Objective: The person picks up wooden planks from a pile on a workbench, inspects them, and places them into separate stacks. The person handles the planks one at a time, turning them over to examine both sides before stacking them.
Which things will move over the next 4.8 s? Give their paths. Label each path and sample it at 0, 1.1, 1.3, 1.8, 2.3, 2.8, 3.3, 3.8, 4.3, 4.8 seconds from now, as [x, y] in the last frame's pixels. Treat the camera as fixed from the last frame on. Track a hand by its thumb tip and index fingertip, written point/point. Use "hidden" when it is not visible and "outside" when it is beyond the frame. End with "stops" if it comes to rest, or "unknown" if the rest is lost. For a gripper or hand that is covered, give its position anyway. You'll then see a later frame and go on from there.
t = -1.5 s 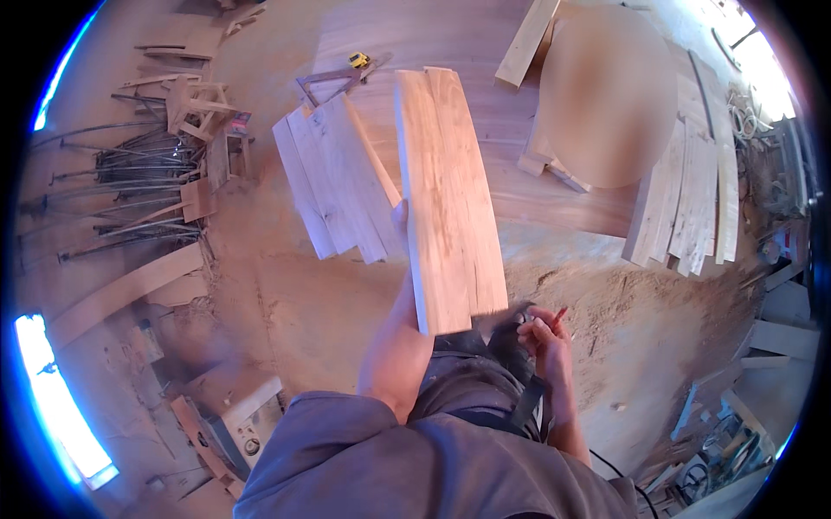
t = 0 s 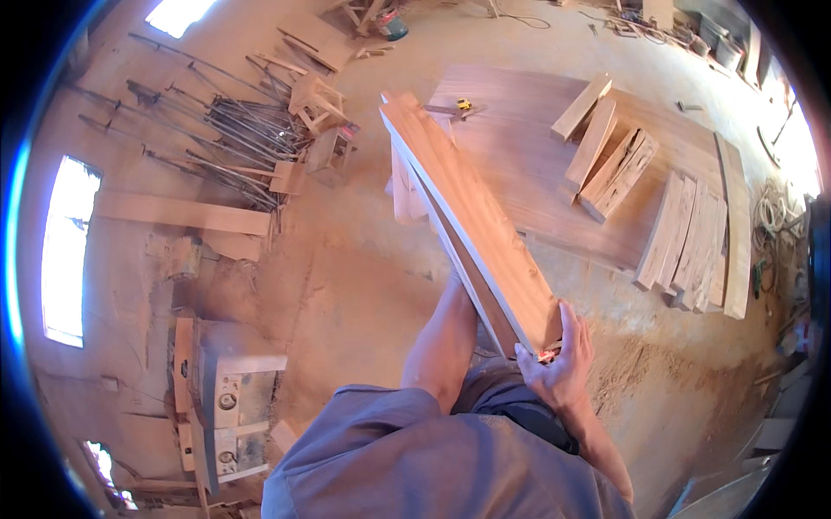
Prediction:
bundle of wooden planks: [470, 227] [464, 236] [462, 236] [456, 231] [494, 177] [514, 184] [490, 184] [485, 178] [524, 150] [524, 150]
red pencil: [548, 353] [558, 351] [557, 350] [543, 333] [541, 275] [533, 271] [601, 313] [622, 298] [639, 305] [667, 302]
right hand: [527, 345]/[562, 299] [541, 347]/[570, 297] [541, 344]/[569, 293] [527, 334]/[558, 272] [513, 276]/[554, 239] [516, 262]/[521, 262] [588, 304]/[589, 305] [627, 285]/[620, 287] [639, 292]/[633, 294] [663, 286]/[658, 289]

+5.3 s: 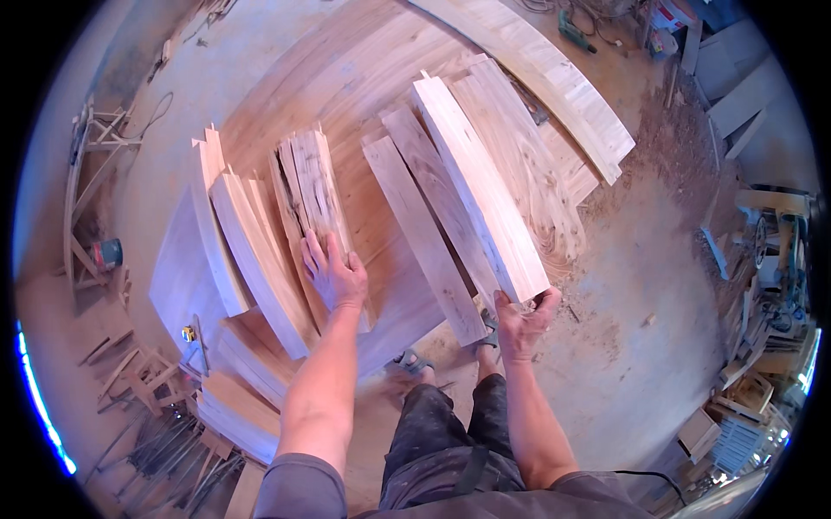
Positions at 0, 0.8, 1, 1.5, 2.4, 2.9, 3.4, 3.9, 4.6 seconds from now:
red pencil: [535, 285] [528, 307] [491, 338] [456, 334] [484, 307] [465, 313] [451, 312] [450, 312] [557, 301]
curved pale wooden plank: [483, 186] [480, 203] [471, 197] [445, 178] [446, 186] [449, 212] [443, 181] [445, 181] [468, 190]
right hand: [502, 293]/[533, 286] [504, 292]/[539, 277] [489, 306]/[503, 293] [471, 319]/[460, 297] [459, 310]/[489, 282] [440, 318]/[486, 281] [442, 307]/[481, 273] [443, 308]/[479, 274] [534, 299]/[535, 273]

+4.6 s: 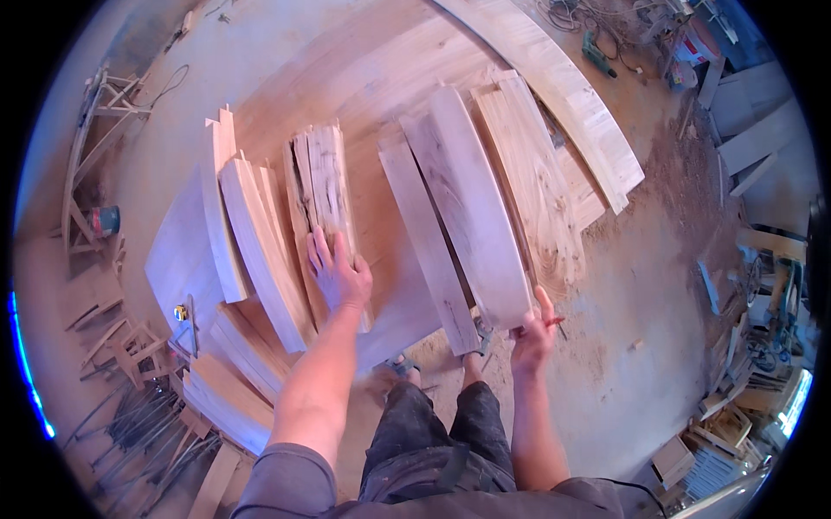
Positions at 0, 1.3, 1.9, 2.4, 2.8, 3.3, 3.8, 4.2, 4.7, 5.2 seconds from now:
red pencil: [551, 322] [542, 311] [547, 321] [486, 345] [495, 342] [508, 325] [537, 324] [533, 323] [535, 326] [553, 321]
curved knotty wooden plank: [527, 184] [522, 205] [511, 212] [495, 205] [497, 209] [500, 209] [519, 209] stops
right hand: [529, 318]/[532, 292] [541, 293]/[539, 299] [526, 312]/[558, 299] [502, 339]/[505, 314] [481, 338]/[522, 314] [492, 314]/[532, 302] [557, 302]/[535, 300] [553, 304]/[530, 300] [553, 300]/[531, 299] [538, 313]/[562, 296]

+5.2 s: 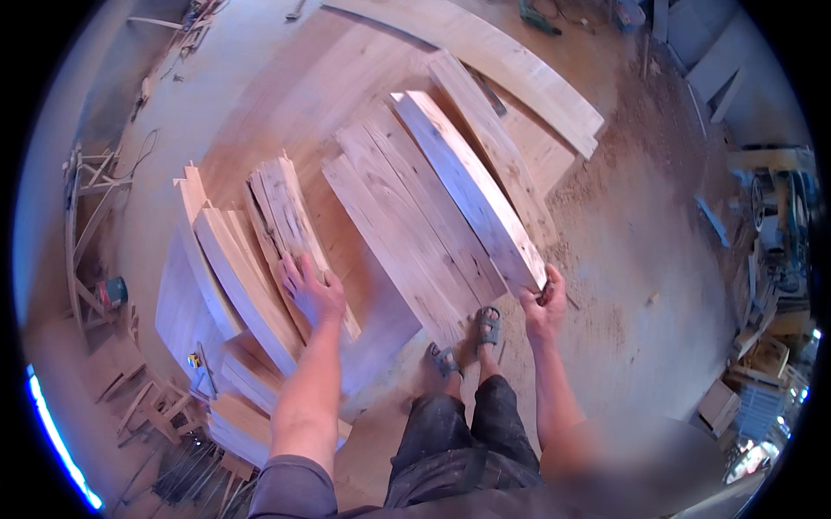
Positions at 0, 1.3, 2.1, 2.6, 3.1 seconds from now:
red pencil: [543, 293] [547, 284] [551, 277] [531, 288] [543, 274]
right hand: [524, 289]/[547, 265] [528, 284]/[529, 271] [523, 278]/[534, 268] [513, 284]/[541, 266] [530, 272]/[525, 271]

